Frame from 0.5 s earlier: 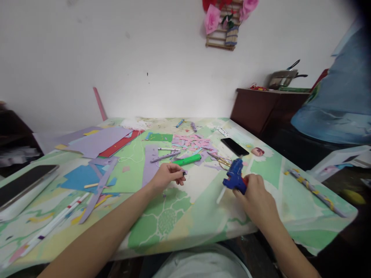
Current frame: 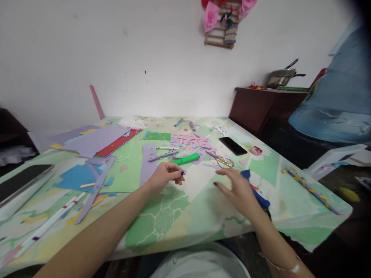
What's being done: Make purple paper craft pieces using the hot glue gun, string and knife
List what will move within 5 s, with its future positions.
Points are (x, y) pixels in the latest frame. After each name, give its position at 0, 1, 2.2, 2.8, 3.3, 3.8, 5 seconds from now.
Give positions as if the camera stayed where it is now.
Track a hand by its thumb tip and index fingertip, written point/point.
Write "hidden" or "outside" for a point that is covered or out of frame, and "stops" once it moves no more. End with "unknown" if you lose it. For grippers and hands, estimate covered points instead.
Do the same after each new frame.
white string with purple paper tip: (184, 173) (186, 177) (187, 176) (188, 177) (189, 178) (188, 180) (187, 183)
left hand: (185, 173)/(183, 175) (187, 176)/(186, 178) (188, 175)/(186, 181) (190, 178)/(188, 176) (189, 179)/(188, 178) (189, 180)/(188, 178) (187, 184)/(186, 182)
right hand: (218, 181)/(217, 174) (188, 179)/(187, 175) (190, 179)/(188, 177) (191, 177)/(190, 176) (192, 178)/(190, 178) (192, 180)/(191, 179) (191, 183)/(190, 184)

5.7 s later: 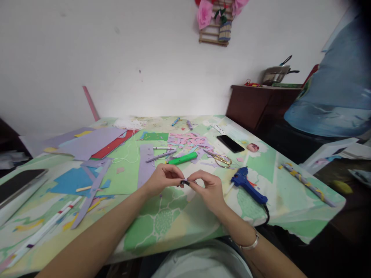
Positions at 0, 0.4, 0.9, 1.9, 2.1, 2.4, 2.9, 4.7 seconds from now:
white string with purple paper tip: (185, 181) (186, 177) (182, 166) (184, 159) (184, 160) (184, 159) (188, 153) (170, 171)
left hand: (185, 182)/(184, 180) (184, 176)/(182, 174) (181, 167)/(181, 166) (180, 175)/(180, 175) (180, 176)/(180, 176) (180, 176)/(179, 176) (175, 170)/(175, 168) (160, 168)/(163, 167)
right hand: (190, 181)/(189, 182) (191, 178)/(190, 176) (185, 166)/(184, 164) (190, 150)/(188, 147) (190, 149)/(187, 145) (189, 148)/(187, 145) (191, 145)/(190, 142) (183, 158)/(179, 157)

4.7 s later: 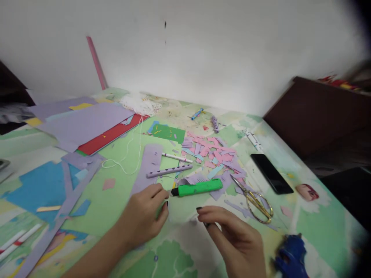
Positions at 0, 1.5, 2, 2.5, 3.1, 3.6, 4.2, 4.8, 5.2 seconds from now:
green utility knife: (198, 188) (198, 188) (198, 188) (198, 188) (192, 188) (226, 166) (242, 168) (250, 182) (250, 182)
purple paper tube with black dots: (169, 171) (169, 171) (169, 171) (169, 171) (176, 176) (174, 171) (162, 164) (136, 150) (138, 154)
left hand: (163, 202)/(169, 200) (190, 192)/(194, 190) (193, 192)/(193, 189) (185, 169)/(189, 165) (162, 171)/(164, 169) (161, 165)/(165, 163) (158, 154)/(158, 148) (135, 139)/(131, 132) (136, 147)/(136, 139)

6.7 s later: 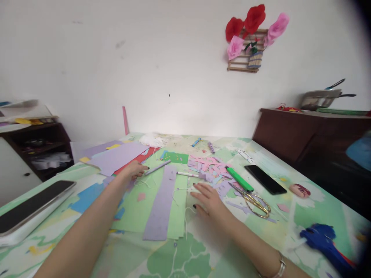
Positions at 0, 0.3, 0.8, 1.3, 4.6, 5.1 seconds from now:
narrow purple paper strip: (119, 198) (119, 198) (121, 197) (121, 194) (204, 225) (204, 225)
right hand: (199, 204)/(191, 195) (185, 236)/(177, 215) (185, 231)/(177, 216) (186, 230)/(177, 216) unknown

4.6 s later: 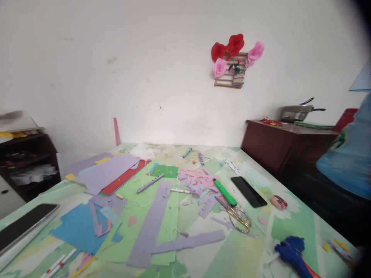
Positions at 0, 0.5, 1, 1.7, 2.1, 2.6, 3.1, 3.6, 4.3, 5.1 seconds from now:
white string with purple paper tip: (176, 231) (176, 231) (176, 231) (177, 233) (180, 199) (164, 202) stops
narrow purple paper strip: (189, 242) (189, 242) (181, 241) (220, 220) (220, 220) (186, 221) (192, 232) (190, 226) (185, 229) (189, 233)

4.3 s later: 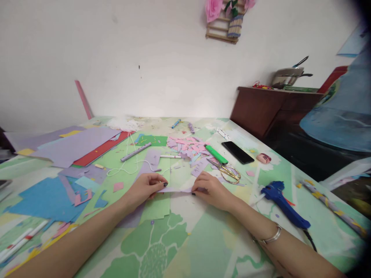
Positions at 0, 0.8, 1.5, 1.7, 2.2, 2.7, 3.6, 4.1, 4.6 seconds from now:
narrow purple paper strip: (179, 188) (183, 190) (186, 190) (186, 189) (189, 189) (189, 189) (186, 189) (188, 189) (190, 188)
left hand: (168, 183)/(167, 185) (169, 189)/(172, 195) (173, 192)/(172, 196) (172, 192)/(171, 196) (180, 190)/(181, 195) (184, 189)/(186, 194) (177, 189)/(178, 193) (174, 190)/(178, 189) (173, 189)/(176, 191)
right hand: (196, 191)/(193, 195) (200, 190)/(196, 194) (205, 188)/(204, 191) (206, 188)/(205, 191) (208, 186)/(204, 190) (198, 189)/(195, 192) (197, 187)/(200, 191) (203, 186)/(207, 188) (212, 186)/(211, 187)

